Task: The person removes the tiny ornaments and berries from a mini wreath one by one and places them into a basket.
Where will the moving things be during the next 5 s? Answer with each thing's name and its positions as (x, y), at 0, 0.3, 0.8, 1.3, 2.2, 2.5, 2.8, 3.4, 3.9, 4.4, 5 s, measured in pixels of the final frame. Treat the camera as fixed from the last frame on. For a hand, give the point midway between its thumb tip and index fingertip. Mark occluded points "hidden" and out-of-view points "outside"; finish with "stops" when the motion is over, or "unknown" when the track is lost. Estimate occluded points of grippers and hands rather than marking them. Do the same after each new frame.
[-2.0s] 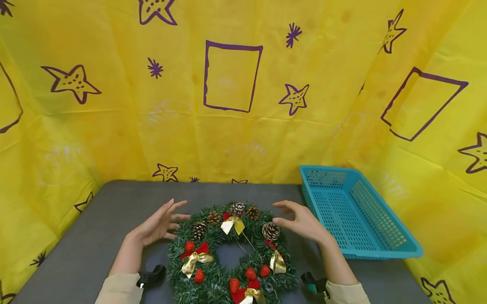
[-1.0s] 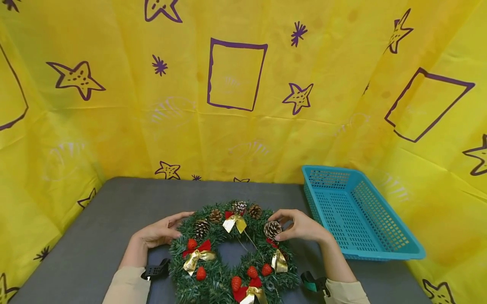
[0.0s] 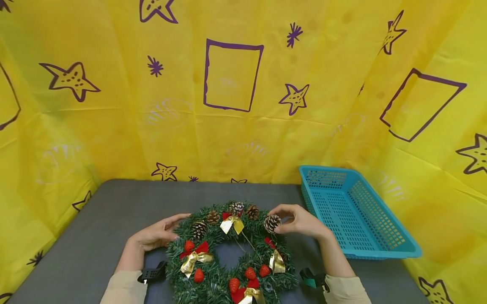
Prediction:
white-tipped pine cone: (272, 223) (273, 219) (278, 211) (289, 190) (318, 167) (327, 166) (331, 169) (332, 177) (326, 181) (324, 186) (321, 188)
right hand: (269, 225) (270, 221) (275, 212) (286, 191) (316, 165) (325, 165) (329, 167) (330, 175) (326, 180) (324, 184) (322, 188)

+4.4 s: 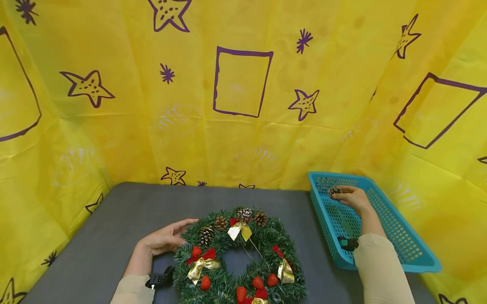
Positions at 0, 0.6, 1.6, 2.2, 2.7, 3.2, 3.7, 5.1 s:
white-tipped pine cone: (335, 193) (332, 195) (331, 208) stops
right hand: (335, 192) (333, 195) (334, 191) (331, 171) (312, 168) (289, 179) (274, 190) (257, 218)

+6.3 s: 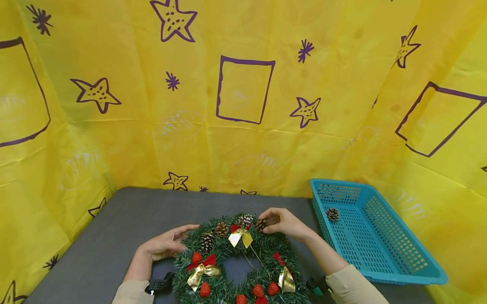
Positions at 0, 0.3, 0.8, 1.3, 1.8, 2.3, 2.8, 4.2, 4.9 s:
brown pine cone: (262, 225) (263, 223) (266, 213) (274, 205) (284, 199) (297, 193) (308, 188) (340, 192) (345, 197)
right hand: (258, 227) (259, 225) (263, 214) (272, 204) (282, 198) (296, 191) (309, 185) (340, 189) (343, 195)

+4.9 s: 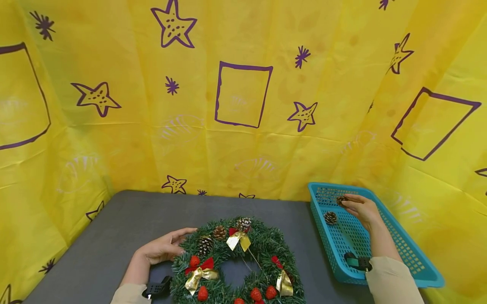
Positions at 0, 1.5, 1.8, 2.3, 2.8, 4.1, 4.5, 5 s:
brown pine cone: (342, 200) hidden hidden (356, 218) stops
right hand: (340, 198) (351, 205) (349, 204) (351, 191) (351, 189) (296, 190) (275, 189) (254, 193)

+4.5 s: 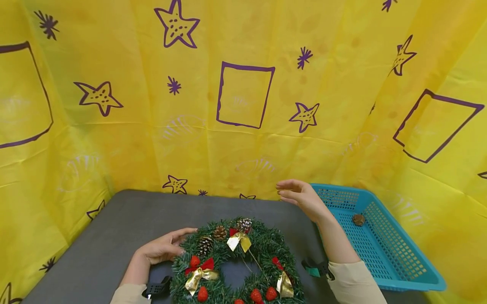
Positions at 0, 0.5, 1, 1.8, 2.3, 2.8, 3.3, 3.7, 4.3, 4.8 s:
small frosted pine cone: (244, 225) (244, 225) (244, 225) (244, 224) (244, 224) (243, 224) (242, 221) (245, 215) (251, 210) (261, 204)
right hand: (276, 189) (255, 193) (246, 202) (245, 220) (247, 221) (247, 219) (243, 217) (247, 211) (251, 207) (261, 202)

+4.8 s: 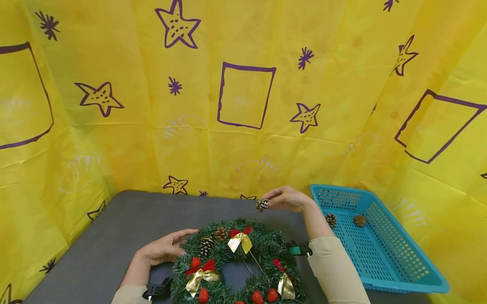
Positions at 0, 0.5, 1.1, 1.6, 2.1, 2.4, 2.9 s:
small frosted pine cone: (262, 205) (274, 201) (290, 197) (303, 194) (317, 194) (325, 197) (337, 203)
right hand: (262, 203) (275, 198) (291, 195) (305, 193) (322, 193) (331, 197) (341, 203)

